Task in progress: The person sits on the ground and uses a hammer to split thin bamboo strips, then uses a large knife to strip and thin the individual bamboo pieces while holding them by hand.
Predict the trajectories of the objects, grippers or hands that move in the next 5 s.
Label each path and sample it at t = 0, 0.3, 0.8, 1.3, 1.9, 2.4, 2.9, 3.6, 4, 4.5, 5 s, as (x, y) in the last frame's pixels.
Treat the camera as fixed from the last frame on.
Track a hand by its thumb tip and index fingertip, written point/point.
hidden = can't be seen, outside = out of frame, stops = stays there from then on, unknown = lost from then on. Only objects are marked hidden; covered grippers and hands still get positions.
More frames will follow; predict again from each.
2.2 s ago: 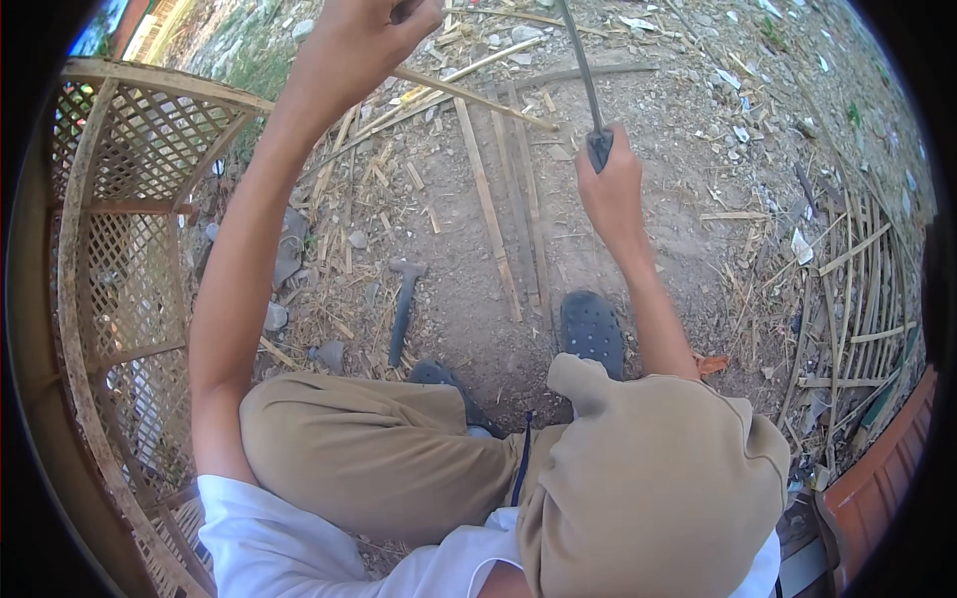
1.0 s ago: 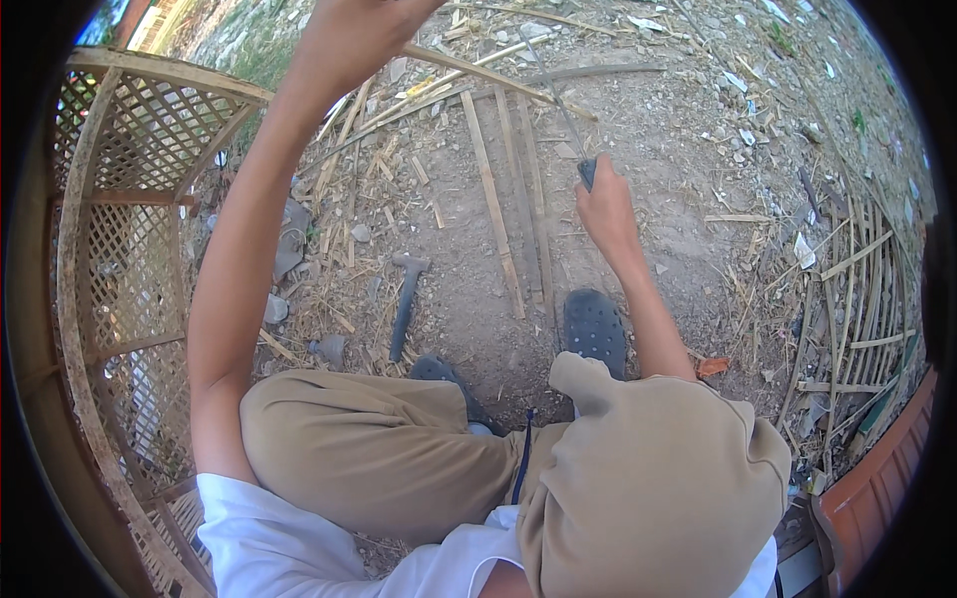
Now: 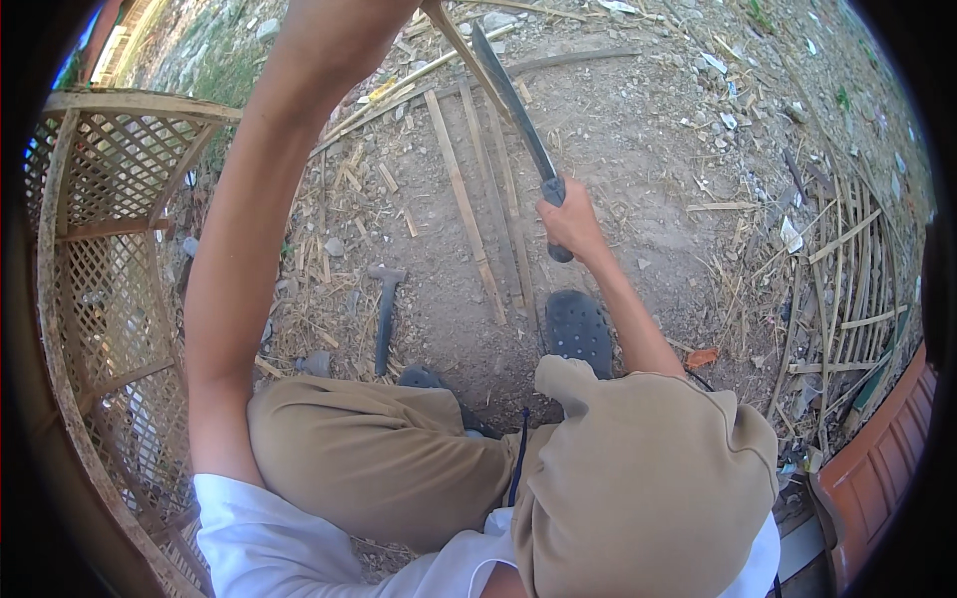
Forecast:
large knife with dark handle: (526, 130) (519, 141) (520, 132) (564, 154) (504, 132) (594, 57) (526, 119) (506, 136) (508, 136) (507, 109) (499, 137)
long thin bamboo strip: (458, 45) (424, 49) (392, 59) (407, 56) (390, 57) (387, 66) (389, 75) (395, 72) (372, 81) stops
right hand: (541, 207)/(545, 198) (542, 202)/(553, 184) (535, 195)/(540, 187) (538, 203)/(556, 211) (536, 199)/(544, 180) (549, 138)/(560, 131) (545, 193)/(553, 181) (531, 202)/(535, 184) (525, 198)/(533, 188) (520, 187)/(527, 177) (533, 197)/(538, 183)

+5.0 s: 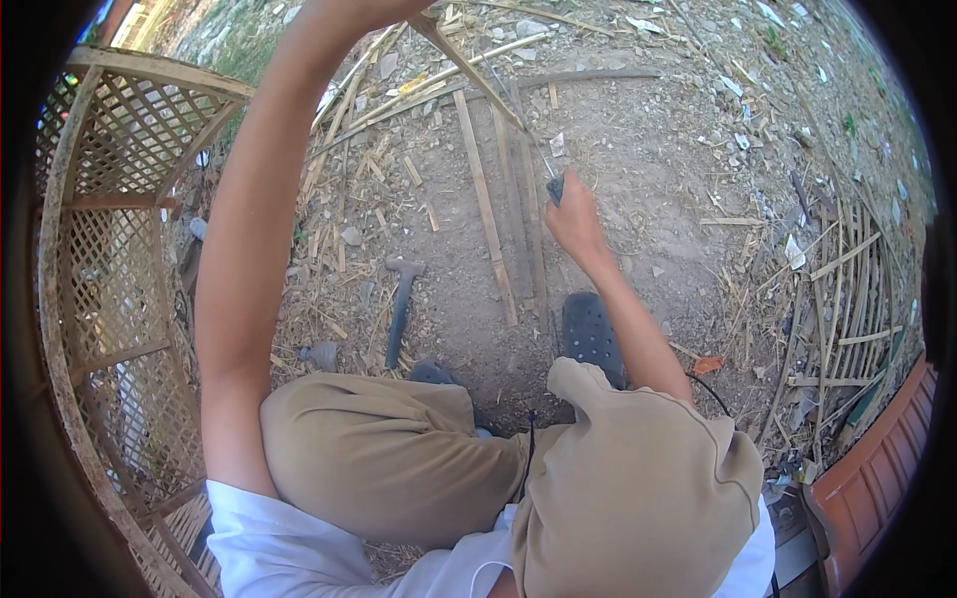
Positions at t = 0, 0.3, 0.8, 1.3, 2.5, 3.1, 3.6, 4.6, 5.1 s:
large knife with dark handle: (531, 139) (534, 129) (535, 140) (550, 142) (558, 142) (545, 143) (558, 132) (557, 156) (624, 164)
long thin bamboo strip: (459, 61) (463, 57) (470, 51) (458, 58) (451, 52) (476, 60) (454, 59) (434, 71) (479, 60)
right hand: (559, 200)/(565, 187) (563, 194)/(566, 180) (563, 201)/(570, 190) (558, 200)/(566, 188) (569, 195)/(584, 186) (579, 202)/(581, 195) (578, 190)/(590, 179) (573, 219)/(587, 207) (612, 228)/(631, 221)

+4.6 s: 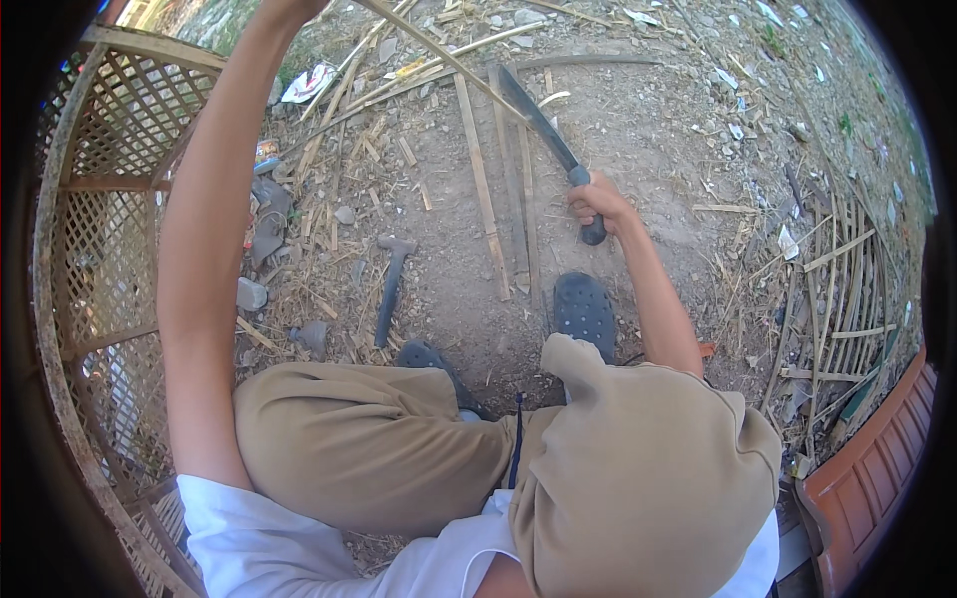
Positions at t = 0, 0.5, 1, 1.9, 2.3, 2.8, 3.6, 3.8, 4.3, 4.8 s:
large knife with dark handle: (553, 141) (620, 148) (668, 163) (612, 195) (619, 190) (689, 146) (634, 199) (656, 161) (620, 195) (625, 179)
long thin bamboo strip: (434, 46) (477, 32) (530, 34) (620, 48) (608, 53) (592, 64) (553, 58) (558, 64) (560, 57) (573, 41)
right hand: (568, 202)/(582, 191) (607, 211)/(625, 205) (651, 230)/(669, 226) (619, 253)/(628, 239) (614, 250)/(620, 245) (647, 225)/(660, 219) (634, 259)/(640, 253) (646, 234)/(652, 230) (618, 256)/(627, 251) (620, 241)/(629, 241)

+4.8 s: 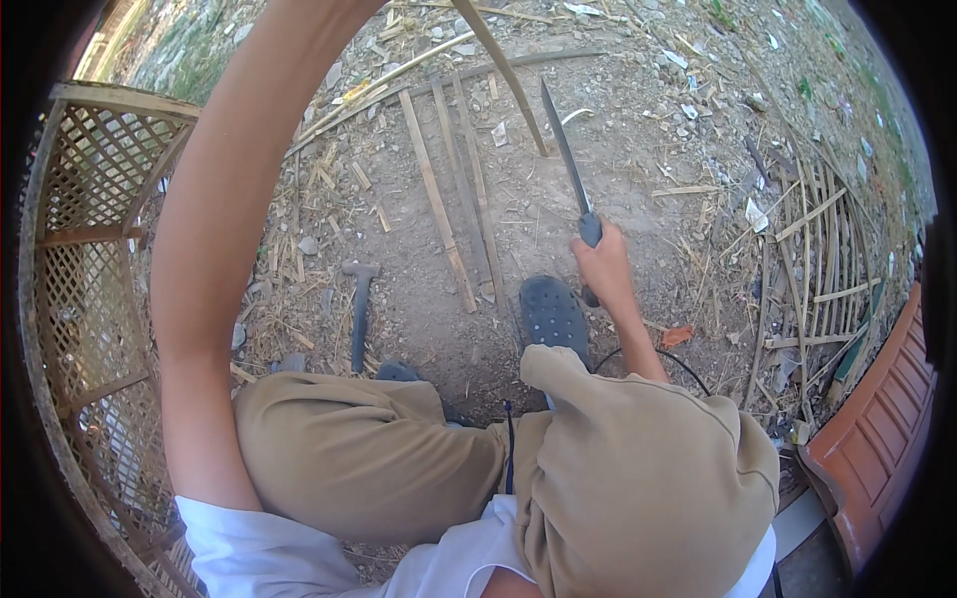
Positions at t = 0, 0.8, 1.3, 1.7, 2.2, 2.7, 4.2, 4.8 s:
large knife with dark handle: (574, 175) (539, 135) (539, 130) (538, 166) (532, 161) (531, 172) (539, 179) (574, 140)
long thin bamboo strip: (490, 48) (483, 56) (471, 50) (466, 56) (444, 52) (430, 61) (421, 80) (421, 57)
right hand: (576, 238)/(585, 236) (545, 220)/(558, 211) (540, 214)/(553, 204) (545, 227)/(557, 220) (540, 231)/(553, 222) (542, 236)/(553, 225) (545, 235)/(557, 219) (580, 219)/(587, 209)

